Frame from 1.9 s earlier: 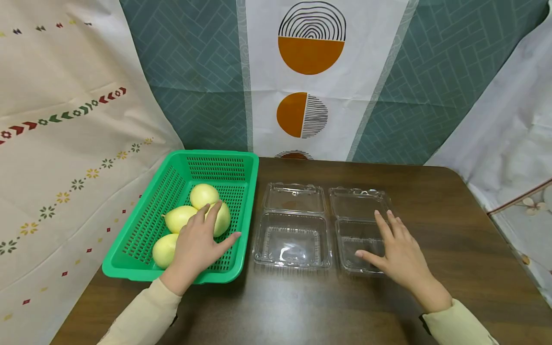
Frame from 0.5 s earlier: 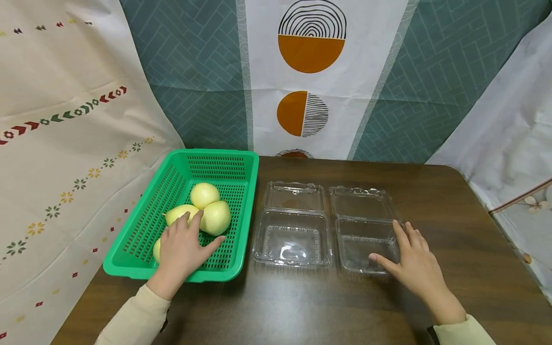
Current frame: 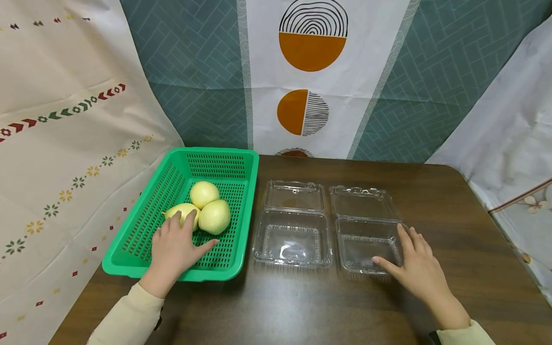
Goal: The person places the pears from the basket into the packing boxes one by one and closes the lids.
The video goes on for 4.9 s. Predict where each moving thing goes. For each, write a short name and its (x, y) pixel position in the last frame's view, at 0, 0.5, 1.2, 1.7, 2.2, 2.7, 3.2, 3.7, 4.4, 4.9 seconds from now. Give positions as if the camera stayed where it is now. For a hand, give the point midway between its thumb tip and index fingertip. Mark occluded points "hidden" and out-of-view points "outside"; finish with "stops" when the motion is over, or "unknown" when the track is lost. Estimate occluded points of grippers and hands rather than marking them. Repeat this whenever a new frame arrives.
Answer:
left hand: (201, 229) (193, 235) (188, 235) (182, 238) (180, 244) (178, 247) (176, 250) (178, 245) stops
right hand: (385, 241) (391, 246) (396, 253) (394, 257) stops

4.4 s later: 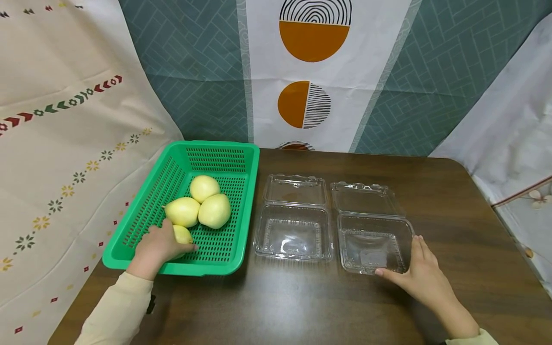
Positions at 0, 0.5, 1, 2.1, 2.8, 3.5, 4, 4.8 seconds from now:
pale yellow pear: (177, 240) (178, 242) (179, 242) (178, 241) (180, 234) (185, 225) (190, 217) (202, 215)
left hand: (177, 237) (179, 239) (180, 239) (179, 238) (180, 231) (185, 223) (191, 216) (202, 213)

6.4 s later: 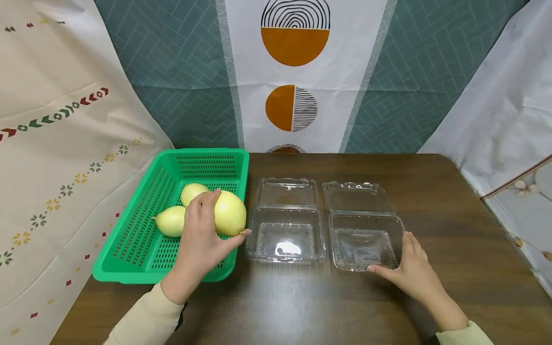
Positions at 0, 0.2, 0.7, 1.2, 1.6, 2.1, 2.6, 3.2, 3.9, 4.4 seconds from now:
pale yellow pear: (228, 213) (231, 216) (241, 220) (251, 218) (263, 218) (276, 221) (294, 217) (306, 221) (324, 233) (332, 237)
left hand: (230, 214) (234, 216) (245, 221) (254, 219) (266, 220) (280, 223) (298, 218) (311, 223) (329, 235) (337, 239)

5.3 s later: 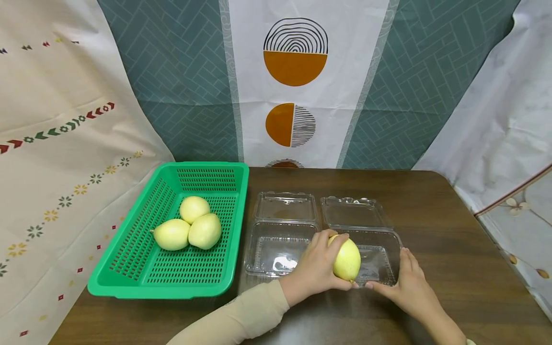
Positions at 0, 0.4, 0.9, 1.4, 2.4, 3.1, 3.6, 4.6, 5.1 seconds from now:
pale yellow pear: (345, 259) (349, 258) (352, 255) (354, 256) (355, 259) (354, 262) (355, 262) stops

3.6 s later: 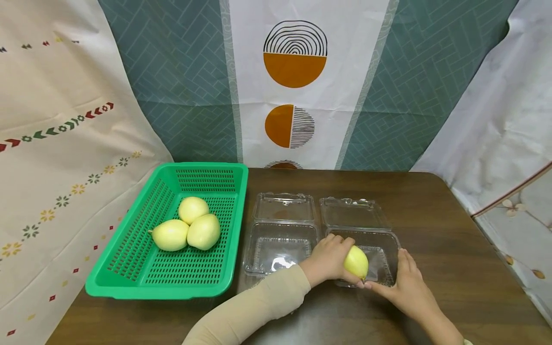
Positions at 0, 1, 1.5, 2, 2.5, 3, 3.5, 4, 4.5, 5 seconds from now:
left hand: (356, 268) (355, 266) (357, 256) (348, 249) (341, 245) (328, 242) (322, 239) (319, 237) (315, 238) (305, 241)

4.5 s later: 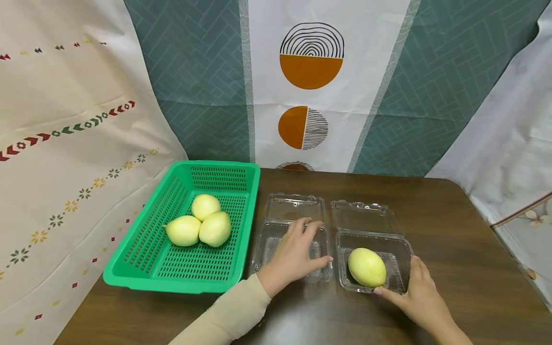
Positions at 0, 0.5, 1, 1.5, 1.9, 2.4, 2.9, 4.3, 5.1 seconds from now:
left hand: (325, 241) (314, 244) (297, 242) (286, 237) (276, 229) (264, 218) (248, 212) (221, 211) (218, 215)

